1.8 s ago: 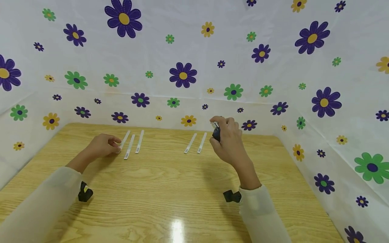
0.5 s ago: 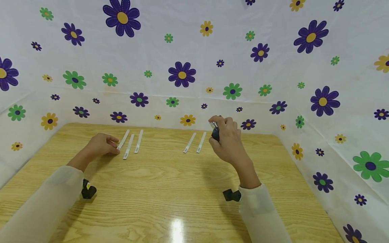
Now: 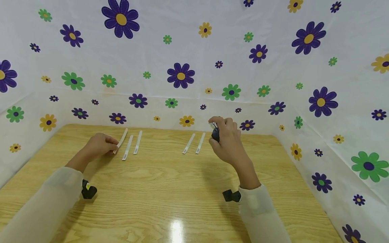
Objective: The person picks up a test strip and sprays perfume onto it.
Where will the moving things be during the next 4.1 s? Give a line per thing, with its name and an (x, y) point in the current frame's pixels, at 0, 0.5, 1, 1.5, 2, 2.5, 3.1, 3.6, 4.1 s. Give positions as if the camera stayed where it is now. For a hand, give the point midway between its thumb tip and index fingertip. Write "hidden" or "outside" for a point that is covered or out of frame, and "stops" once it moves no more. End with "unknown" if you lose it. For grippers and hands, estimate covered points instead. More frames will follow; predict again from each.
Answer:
dark perfume bottle: (216, 134) (216, 135) (214, 134) (215, 134) (214, 135) (210, 136) stops
white paper test strip: (122, 140) (130, 138) (149, 137) (169, 138) (183, 141) (190, 146) stops
left hand: (122, 145) (131, 140) (148, 141) (166, 145) (178, 149) (184, 154) stops
right hand: (212, 129) (212, 129) (211, 130) (211, 129) (210, 130) (206, 132) stops

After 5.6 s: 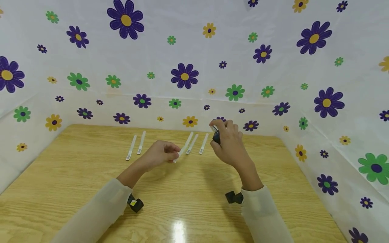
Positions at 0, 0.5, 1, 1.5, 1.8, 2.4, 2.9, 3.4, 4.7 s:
left hand: (181, 153) (180, 152) (180, 151) (180, 151) (179, 151) (176, 150) (166, 150) (149, 149) (136, 150)

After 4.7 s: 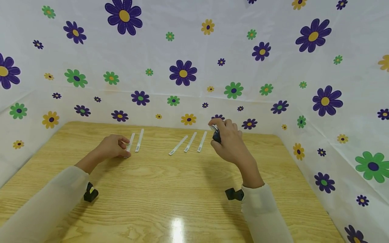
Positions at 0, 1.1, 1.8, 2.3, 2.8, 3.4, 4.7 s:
white paper test strip: (131, 142) (130, 143) (131, 139) (140, 138) (156, 138) (177, 141) (189, 147)
left hand: (134, 148) (134, 147) (133, 141) (141, 140) (157, 140) (175, 145) (189, 151)

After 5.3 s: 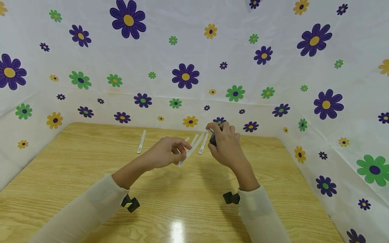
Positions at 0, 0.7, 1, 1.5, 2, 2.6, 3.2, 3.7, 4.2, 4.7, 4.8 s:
white paper test strip: (193, 148) (192, 149) (192, 148) (188, 147) (173, 143) (170, 144) stops
left hand: (190, 152) (191, 152) (190, 152) (186, 150) (174, 145) (170, 146) (169, 146) (164, 143) (156, 142) (149, 142) (148, 142)

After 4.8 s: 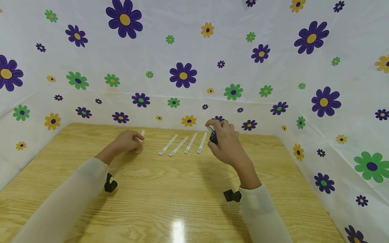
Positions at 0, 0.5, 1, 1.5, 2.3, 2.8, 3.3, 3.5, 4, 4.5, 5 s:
white paper test strip: (141, 140) (141, 140) (142, 140) (142, 139) (144, 137) (151, 138) (165, 141) (170, 141) (174, 141) (182, 145) (186, 145)
left hand: (146, 142) (143, 143) (143, 144) (143, 143) (145, 139) (153, 139) (166, 140) (170, 142) (177, 145) (184, 148) (187, 149)

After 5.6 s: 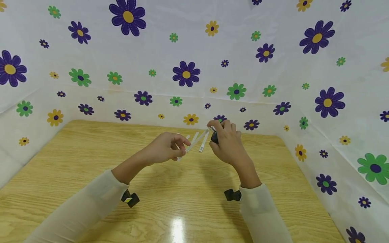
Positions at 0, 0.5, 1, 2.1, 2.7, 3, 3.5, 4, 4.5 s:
dark perfume bottle: (215, 137) (215, 137) (215, 137) (218, 139) (218, 140) (217, 141) (218, 143) (221, 146) (221, 146)
white paper test strip: (194, 143) (194, 143) (192, 145) (169, 141) (156, 138) stops
left hand: (189, 148) (189, 149) (189, 149) (168, 142) (156, 140) stops
right hand: (211, 133) (211, 133) (212, 133) (210, 137) (210, 136) (210, 137) (214, 137) (216, 141) (216, 141)

